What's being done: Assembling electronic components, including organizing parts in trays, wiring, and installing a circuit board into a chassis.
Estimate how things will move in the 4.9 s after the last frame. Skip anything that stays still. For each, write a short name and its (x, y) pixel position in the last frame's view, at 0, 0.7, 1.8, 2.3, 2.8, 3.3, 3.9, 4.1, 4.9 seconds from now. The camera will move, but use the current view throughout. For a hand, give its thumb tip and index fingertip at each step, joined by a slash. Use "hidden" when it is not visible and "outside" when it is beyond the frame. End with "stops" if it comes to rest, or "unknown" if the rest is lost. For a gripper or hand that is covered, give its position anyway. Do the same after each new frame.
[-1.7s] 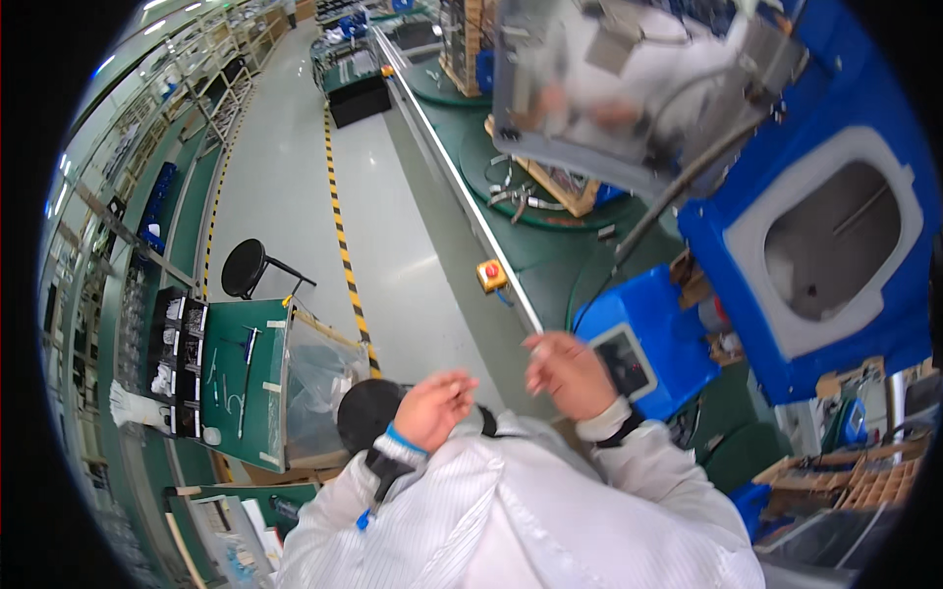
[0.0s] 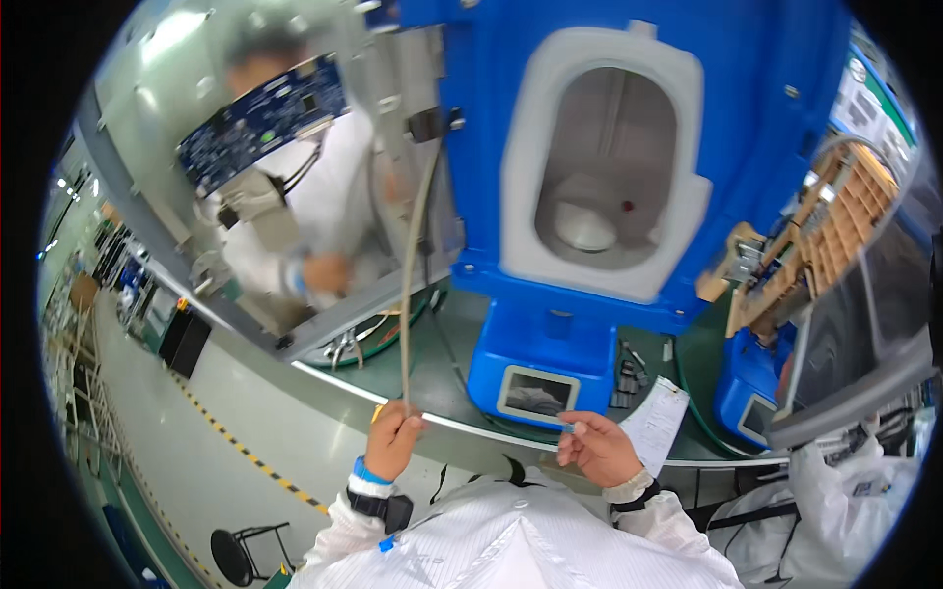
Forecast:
gray cable: (408, 280) (411, 344) (343, 368) (419, 343) (444, 357) (430, 355) (435, 352) (441, 351) (459, 331)
small metal cable clamp: (566, 428) (529, 421) (459, 421) (430, 443) (434, 452) (421, 444) (417, 453) (419, 455) (434, 449)
left hand: (416, 422)/(421, 421) (442, 457)/(449, 443) (339, 411)/(348, 414) (413, 454)/(424, 445) (441, 468)/(449, 461) (432, 456)/(442, 462) (433, 463)/(440, 468) (434, 466)/(442, 472) (449, 463)/(459, 469)
right hand: (581, 425)/(564, 421) (539, 422)/(529, 414) (466, 416)/(460, 417) (436, 446)/(434, 441) (438, 454)/(444, 454) (420, 445)/(429, 442) (416, 456)/(430, 454) (420, 459)/(432, 456) (431, 453)/(441, 453)

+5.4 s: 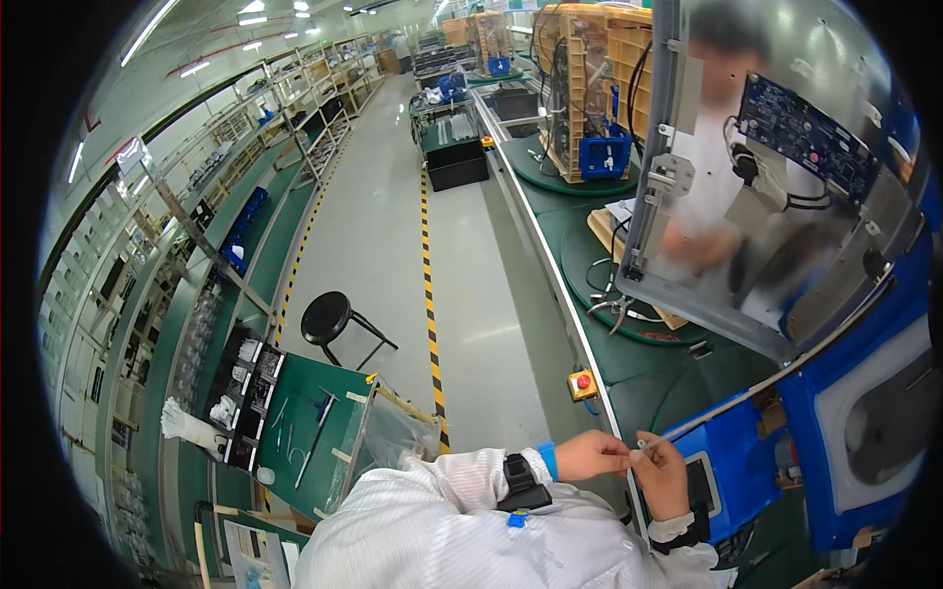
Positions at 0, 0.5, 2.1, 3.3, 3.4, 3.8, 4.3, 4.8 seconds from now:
gray cable: (748, 392) (747, 311) hidden hidden hidden hidden hidden hidden
black needle-nose pliers: hidden hidden hidden outside outside (327, 585) outside outside
left hand: (630, 465)/(631, 466) (590, 440)/(609, 425) (548, 427)/(547, 425) outside outside outside outside outside
right hand: (637, 453)/(639, 445) (647, 482)/(641, 479) (585, 566)/(581, 564) outside outside (334, 575)/(319, 574) outside outside

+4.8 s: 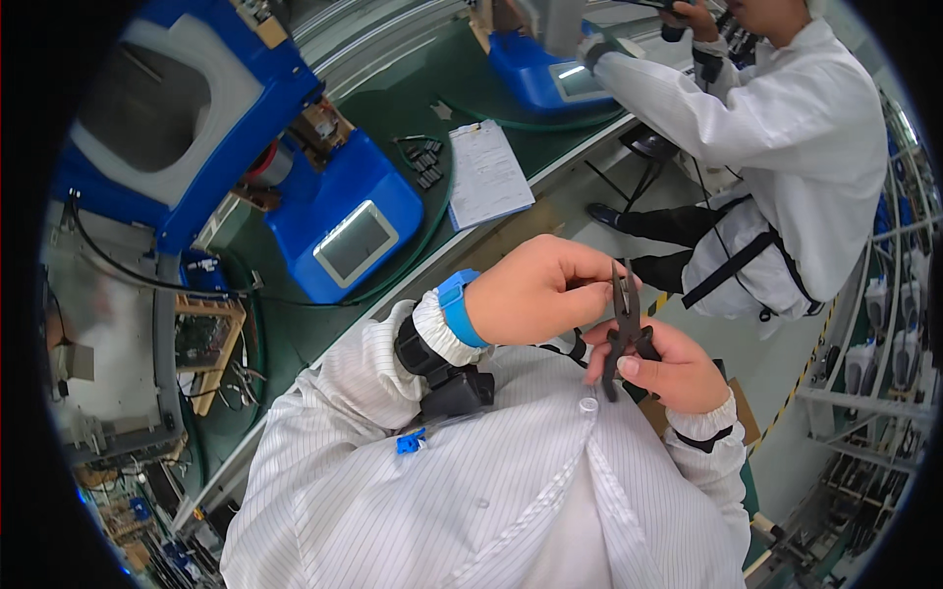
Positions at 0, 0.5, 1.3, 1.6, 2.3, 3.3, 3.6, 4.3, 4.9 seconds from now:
small metal cable clamp: hidden (600, 291) (621, 282) (622, 277) (640, 320) (637, 324) hidden hidden hidden
black needle-nose pliers: (629, 333) (614, 337) (623, 332) (629, 329) (622, 357) (631, 364) (640, 362) (662, 345) (661, 475)
left hand: (603, 293)/(628, 289) (585, 300)/(612, 304) (616, 268)/(638, 289) (618, 273)/(641, 298) (618, 295)/(629, 313) (628, 318)/(647, 328) (639, 313)/(659, 328) (527, 237)/(539, 237) (517, 268)/(522, 262)
right hand: (623, 364)/(594, 340) (610, 364)/(578, 351) (621, 345)/(584, 327) (634, 355)/(596, 359) (616, 385)/(574, 368) (616, 375)/(599, 390) (626, 383)/(603, 388) (662, 344)/(645, 343) (654, 474)/(671, 472)

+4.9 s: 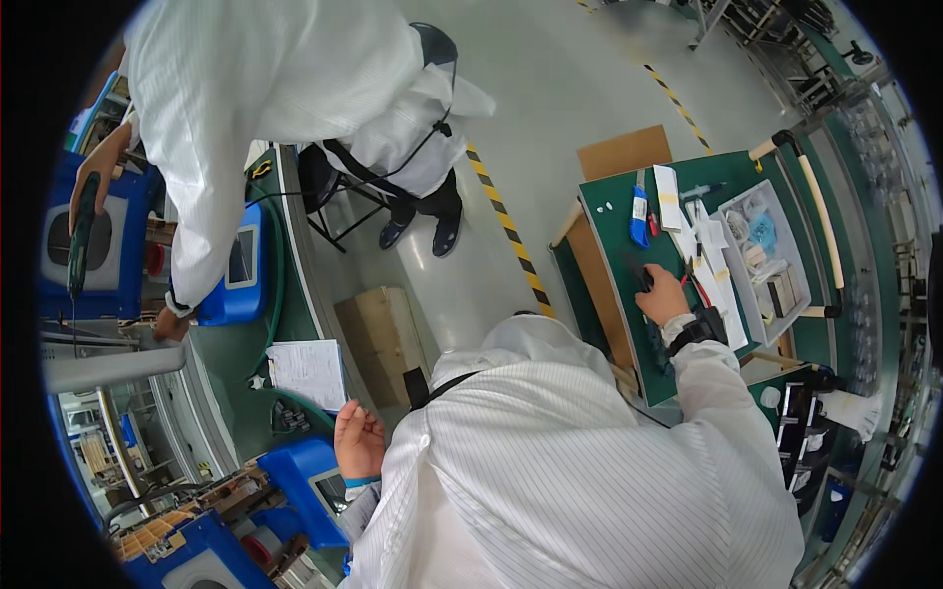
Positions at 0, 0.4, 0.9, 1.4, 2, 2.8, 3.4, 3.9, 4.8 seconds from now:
small metal cable clamp: hidden hidden (395, 437) (356, 504) (349, 555) outside outside outside (363, 586)
left hand: (354, 413)/(353, 404) (370, 396)/(367, 388) (389, 448)/(384, 440) (369, 532)/(365, 525) (391, 585)/(387, 577) outside outside outside outside/(356, 584)
right hand: (641, 290)/(649, 264) (597, 273)/(596, 265) (384, 428)/(394, 429) (348, 500)/(358, 498) (345, 555)/(350, 551) outside outside outside (359, 536)/(361, 535)

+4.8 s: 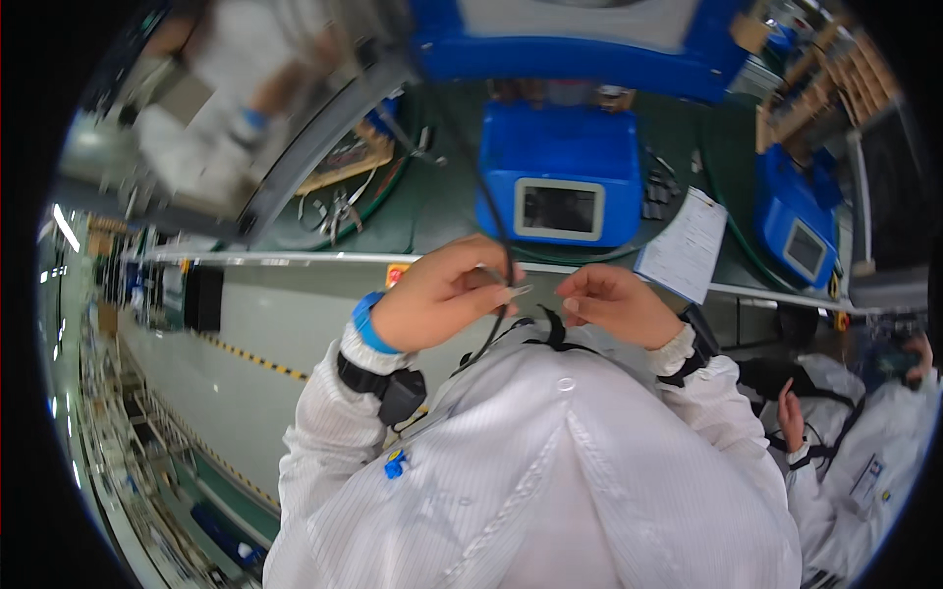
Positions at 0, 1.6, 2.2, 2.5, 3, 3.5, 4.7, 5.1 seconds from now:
black cable: (479, 177) (648, 144) (584, 60) (663, 136) (614, 145) (621, 153) (619, 162) (623, 152)
small metal cable clamp: (516, 292) (697, 121) (660, 140) (733, 243) (708, 273) (713, 276) (705, 269) (703, 268)
black needle-nose pliers: hidden (590, 560) (627, 556) (697, 499) (730, 411) (722, 341) (708, 332) (699, 337)
left hand: (505, 297)/(520, 275) (689, 110)/(697, 96) (657, 148)/(662, 114) (715, 241)/(726, 219) (694, 273)/(704, 248) (695, 282)/(704, 253) (685, 276)/(695, 248) (683, 278)/(692, 249)
right hand: (576, 307)/(567, 296) (585, 565)/(591, 565) (617, 562)/(624, 560) (684, 504)/(692, 483) (707, 421)/(705, 408) (722, 376)/(725, 327) (711, 376)/(724, 338) (687, 362)/(707, 357)

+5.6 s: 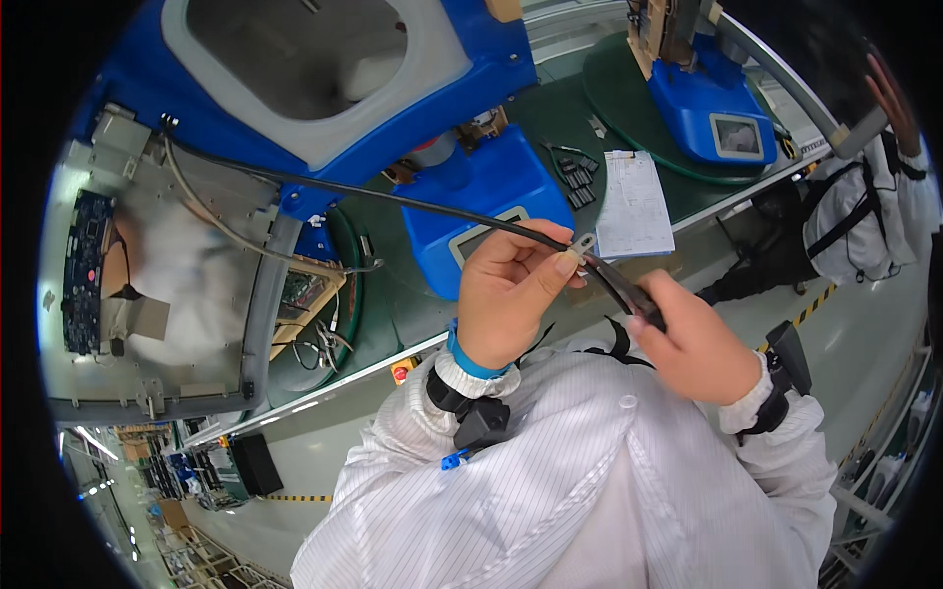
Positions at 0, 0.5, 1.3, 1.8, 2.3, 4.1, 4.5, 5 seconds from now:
black cable: (435, 208) (445, 189) (426, 193) (431, 188) (447, 212) (434, 189) (466, 195) (460, 132)
small metal cable clamp: (582, 246) (615, 259) (622, 279) (619, 282) (597, 237) (576, 225) hidden hidden
black needle-nose pliers: (637, 300) (662, 248) (635, 231) (632, 231) (654, 256) (623, 269) (693, 337) (699, 545)
left hand: (568, 259)/(564, 233) (586, 265)/(592, 238) (587, 287)/(594, 262) (581, 285)/(591, 260) (586, 255)/(578, 225) (567, 235)/(562, 210) (497, 191)/(500, 185) (495, 132)/(506, 134)
right hand: (641, 318)/(650, 297) (674, 279)/(648, 224) (638, 243)/(606, 205) (608, 246)/(607, 213) (687, 286)/(660, 244) (641, 289)/(650, 271) (689, 352)/(689, 347) (696, 545)/(701, 549)

